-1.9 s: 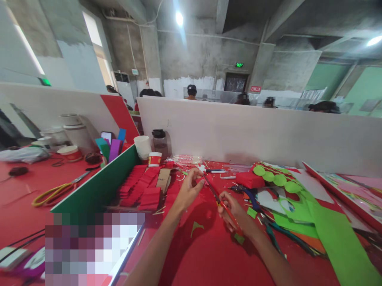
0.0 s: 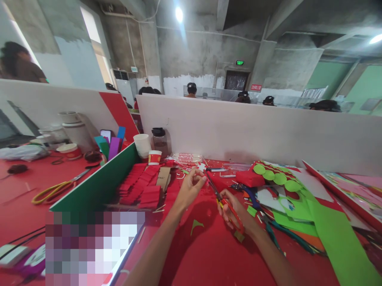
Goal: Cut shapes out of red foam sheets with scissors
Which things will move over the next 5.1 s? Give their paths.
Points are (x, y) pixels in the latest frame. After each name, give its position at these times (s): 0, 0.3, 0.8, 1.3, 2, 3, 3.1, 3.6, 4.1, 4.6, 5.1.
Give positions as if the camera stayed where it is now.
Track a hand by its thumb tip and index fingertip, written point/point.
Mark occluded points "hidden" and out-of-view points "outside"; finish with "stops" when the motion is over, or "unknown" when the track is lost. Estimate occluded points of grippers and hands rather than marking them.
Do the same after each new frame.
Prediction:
red and yellow handled scissors: (220, 199) (220, 200) (220, 200) (221, 200) (219, 201) (215, 200) (215, 200) (217, 201) (217, 200) (218, 200) (231, 189)
right hand: (219, 203)/(221, 204) (217, 206)/(221, 204) (217, 206)/(221, 204) (216, 207)/(221, 204) (214, 202)/(219, 203) (217, 205)/(215, 206) (216, 205)/(215, 207) (212, 205)/(216, 205) (212, 204)/(217, 204) (214, 204)/(218, 204) (226, 195)/(227, 195)

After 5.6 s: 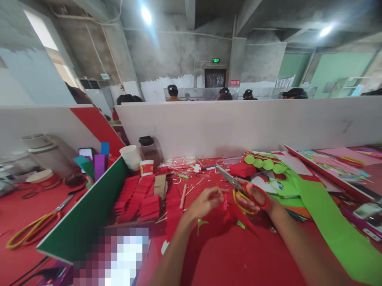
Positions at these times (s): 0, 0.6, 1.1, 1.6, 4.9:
red and yellow handled scissors: (239, 188) (236, 181) (228, 180) (233, 178) hidden
red foam sheet: (226, 208) (219, 199) (219, 188) (222, 194) (208, 186)
left hand: (226, 199)/(221, 202) (219, 193)/(218, 192) (222, 191)/(216, 184) (223, 190)/(218, 196) (208, 179)/(206, 183)
right hand: (249, 186)/(234, 191) (232, 183)/(230, 178) (224, 189)/(226, 178) (228, 185)/(230, 176) unknown

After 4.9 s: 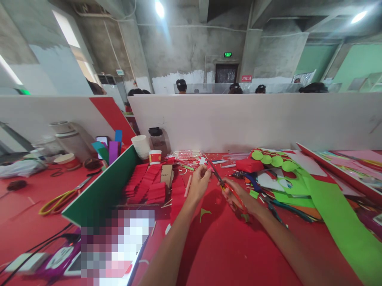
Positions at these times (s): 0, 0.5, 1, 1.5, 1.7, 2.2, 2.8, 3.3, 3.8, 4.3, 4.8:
red and yellow handled scissors: hidden hidden (223, 186) (223, 186) (223, 186) (223, 186) (223, 186) (230, 176) (233, 174) (233, 173) (222, 184)
red foam sheet: (212, 176) (212, 176) (213, 176) (213, 176) (213, 176) (213, 176) (213, 177) (219, 181) (221, 183) (221, 182) (213, 177)
left hand: (212, 169)/(211, 174) (212, 169)/(210, 173) (212, 169)/(210, 175) (213, 171)/(212, 176) (214, 171)/(214, 173) (214, 172)/(214, 173) (214, 174)/(215, 176) (216, 178)/(218, 183) (221, 182)/(219, 183) (220, 177)/(218, 185) (211, 169)/(210, 176)

